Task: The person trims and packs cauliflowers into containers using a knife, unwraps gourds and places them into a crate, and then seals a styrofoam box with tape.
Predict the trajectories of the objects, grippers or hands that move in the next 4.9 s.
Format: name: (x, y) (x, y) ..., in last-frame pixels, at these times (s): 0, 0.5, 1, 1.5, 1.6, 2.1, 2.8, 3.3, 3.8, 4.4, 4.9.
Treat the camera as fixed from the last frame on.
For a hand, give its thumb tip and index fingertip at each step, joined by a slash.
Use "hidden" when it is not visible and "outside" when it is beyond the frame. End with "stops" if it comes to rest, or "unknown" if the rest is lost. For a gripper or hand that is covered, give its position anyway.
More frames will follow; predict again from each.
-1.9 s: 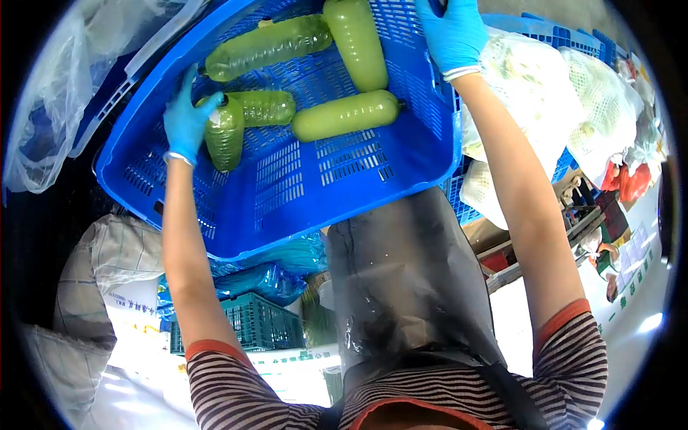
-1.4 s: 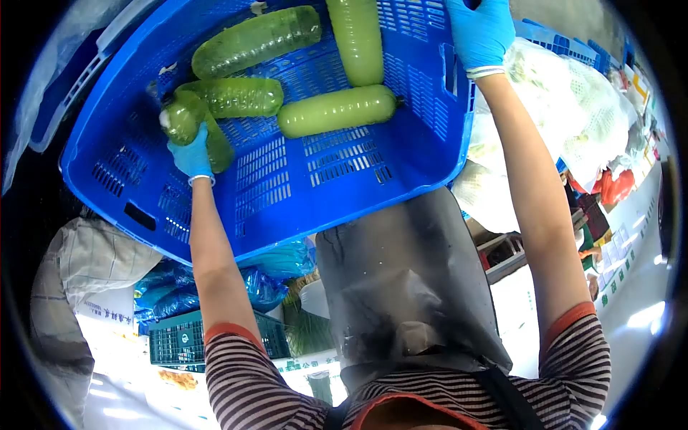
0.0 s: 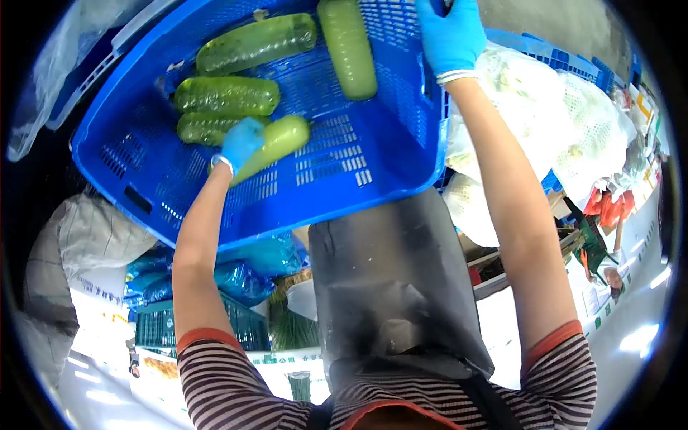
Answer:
pale green wrapped gourd: (267, 148) (259, 144) (308, 76) (307, 82) (307, 82) (307, 82) hidden hidden hidden hidden hidden
curved knife with wooden handle: hidden outside outside outside (466, 22) hidden hidden hidden (390, 379) (407, 362) (407, 360)
clear plastic box liner: hidden hidden hidden hidden hidden hidden hidden hidden (412, 370) (412, 370) (410, 356)
sheet of white packing paper: hidden hidden hidden hidden hidden hidden hidden hidden (419, 385) (413, 358) (411, 353)
left hand: (268, 145)/(261, 129) (241, 170)/(220, 146) (318, 120)/(306, 111) (301, 290)/(296, 275) (322, 335)/(317, 325) (414, 363)/(415, 358) (401, 396)/(388, 394) (413, 380)/(409, 377) (429, 378)/(427, 375) (413, 356)/(418, 355) (411, 354)/(409, 352)
right hand: outside outside outside (419, 2)/(454, 5) (433, 32)/(463, 31) (392, 354)/(398, 339) (373, 383)/(369, 378) (373, 372)/(368, 369) (393, 378)/(392, 375) (408, 363)/(406, 361) (405, 350)/(404, 349)

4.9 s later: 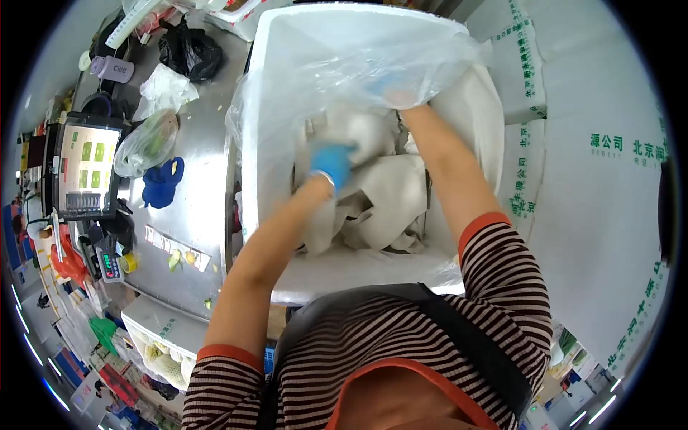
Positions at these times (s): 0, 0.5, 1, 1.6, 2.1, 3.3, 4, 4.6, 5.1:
curved knife with wooden handle: (376, 170) (367, 199) hidden hidden hidden (425, 205) (311, 342) (254, 395) (279, 389)
cauliflower in white foam net: hidden hidden (376, 83) (376, 83) (343, 94) (363, 160) (249, 329) (261, 365) (286, 359)
clear plastic box liner: (360, 75) (355, 74) (360, 30) (361, 42) stops
sheet of white packing paper: (349, 134) (350, 156) (345, 122) (345, 122) (361, 142) hidden (339, 184) stops
left hand: (349, 166)/(354, 153) (332, 171)/(329, 163) (270, 14)/(262, 1) (188, 88)/(199, 75) (367, 88)/(362, 87) (331, 216)/(353, 213) (196, 343)/(196, 307) (239, 364)/(233, 344) (265, 356)/(260, 339)
right hand: (374, 86)/(376, 77) (378, 201)/(376, 195) (452, 8)/outside (361, 112)/(372, 98) (370, 213)/(367, 200) (441, 146)/(393, 147) (296, 371)/(278, 335) (255, 398)/(260, 392) (284, 391)/(290, 385)

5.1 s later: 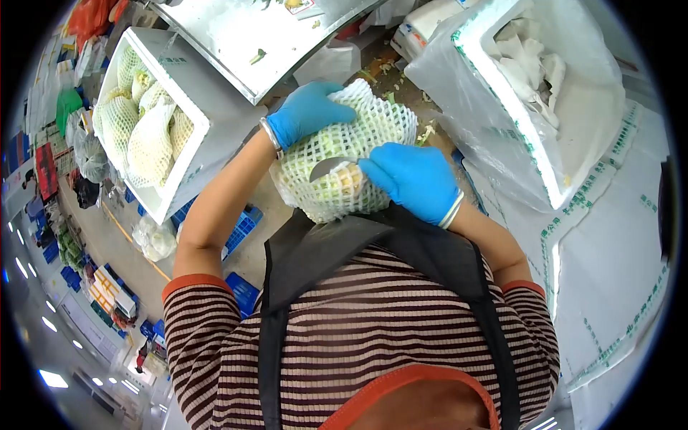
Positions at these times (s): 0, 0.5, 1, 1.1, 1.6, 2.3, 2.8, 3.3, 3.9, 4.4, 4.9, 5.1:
curved knife with wooden handle: (356, 164) (452, 154) (364, 134) (417, 84) (290, 73) (363, 98) (243, 51) (247, 33) (365, 50) (610, 157) stops
cauliflower in white foam net: (342, 156) (333, 164) (297, 136) (267, 132) (90, 82) (116, 83) stops
left hand: (350, 116)/(344, 101) (330, 117)/(326, 116) (269, 100)/(272, 84) (220, 103)/(228, 84) (83, 100)/(79, 89) (101, 141)/(94, 131) (131, 153)/(124, 142) (141, 174)/(134, 168) (163, 72)/(159, 52) (577, 68)/(578, 71) (541, 88)/(532, 75) (537, 89)/(535, 78)
right hand: (371, 169)/(383, 168) (441, 160)/(429, 171) (353, 132)/(359, 122) (391, 87)/(393, 86) (284, 67)/(290, 70) (344, 106)/(372, 88) (239, 59)/(244, 43) (240, 42)/(244, 35) (340, 45)/(356, 43) (610, 144)/(608, 135) (597, 145)/(602, 137) (602, 144)/(600, 131)

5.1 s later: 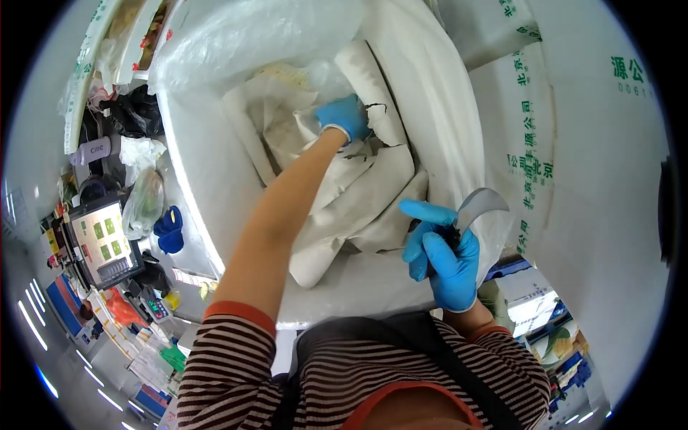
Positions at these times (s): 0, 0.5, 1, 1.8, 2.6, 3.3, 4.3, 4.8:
curved knife with wooden handle: (454, 231) (434, 209) (359, 314) (298, 378) (301, 368) (303, 385) (278, 323) (238, 303)
cauliflower in white foam net: (292, 82) (271, 116) (308, 350) (292, 389) (302, 383) (299, 398) (273, 389) (245, 399)
left hand: (365, 122)/(352, 106) (255, 168)/(252, 130) (285, 401)/(285, 409) (272, 396)/(261, 377) (276, 380)/(272, 366) (279, 401)/(272, 389) (249, 390)/(242, 378) (228, 404)/(223, 392)
right hand: (426, 232)/(408, 206) (425, 225)/(392, 211) (363, 331)/(313, 304) (292, 399)/(295, 392) (294, 384)/(297, 377) (294, 400)/(297, 393) (273, 344)/(281, 336) (238, 314)/(227, 309)

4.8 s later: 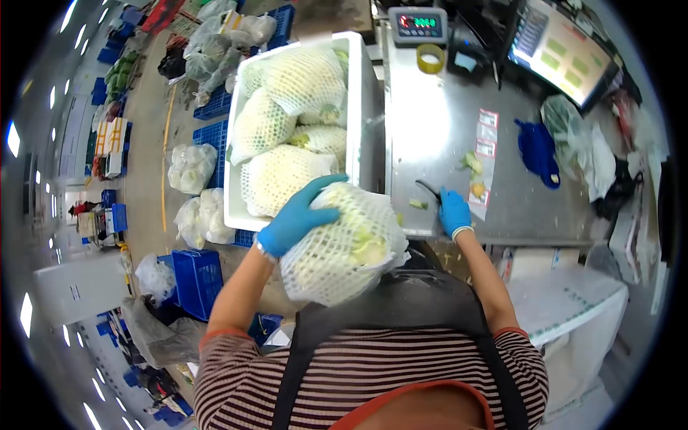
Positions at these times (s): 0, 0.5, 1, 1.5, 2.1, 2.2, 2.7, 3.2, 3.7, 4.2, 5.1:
curved knife with wooden handle: (437, 197) (438, 195) (439, 193) (439, 193) (439, 193) (439, 193) (439, 193) (439, 193) (439, 193) (439, 193) (530, 295)
cauliflower in white foam net: (304, 80) (295, 73) (409, 48) (562, 208) (556, 197) (555, 192) (557, 207) stops
cauliflower in white foam net: (342, 245) (241, 181) (270, 81) (307, 76) (300, 76) (300, 76) (291, 82) (304, 93) (301, 89) (302, 92) (313, 94)
cauliflower in white foam net: (261, 124) (261, 124) (261, 124) (261, 124) (261, 124) (261, 124) (246, 125) (245, 124) (256, 123) (263, 124) (264, 129)
left hand: (340, 214)/(344, 180) (195, 173)/(209, 160) (237, 67)/(231, 61) (276, 62)/(259, 50) (220, 159)/(209, 146) (218, 161)/(208, 146) (274, 123)/(266, 94) (269, 143)/(253, 109) (258, 114)/(251, 93) (262, 113)/(259, 93) (451, 305)/(478, 303)
right hand: (440, 209)/(444, 189) (297, 90)/(288, 53) (410, 54)/(412, 47) (572, 230)/(569, 214) (540, 206)/(565, 186) (527, 181)/(553, 156) (264, 69)/(278, 49) (271, 89)/(280, 71) (282, 79)/(290, 60) (308, 87)/(318, 58) (524, 305)/(536, 295)

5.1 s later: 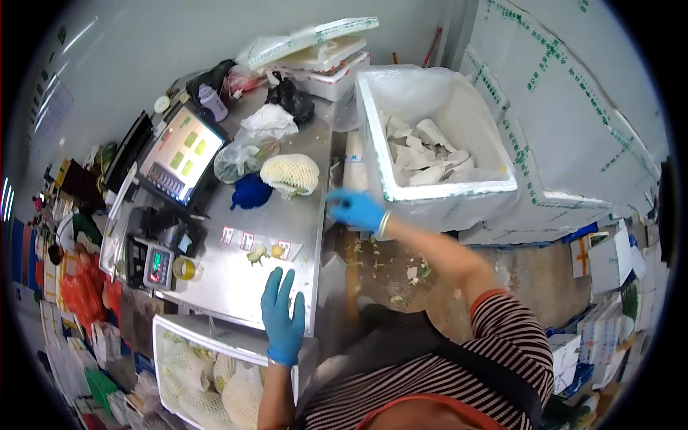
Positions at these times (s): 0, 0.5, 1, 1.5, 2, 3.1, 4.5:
curved knife with wooden handle: (335, 202) (362, 44) (338, 34) (328, 42) hidden hidden (190, 279)
styrofoam lid with green-printed tape: (310, 39) (310, 39) (301, 47) (298, 50) (305, 49) (233, 395) (217, 391)
left hand: (298, 297)/(290, 275) (309, 245)/(299, 232) (333, 235)/(318, 229) (353, 275)/(339, 276) (369, 272)/(356, 275) outside outside
right hand: (333, 212)/(330, 198) (369, 41)/(360, 29) (340, 28)/(341, 25) (335, 42)/(325, 28) (339, 51)/(338, 43) (226, 309)/(217, 318) (193, 281)/(179, 271)

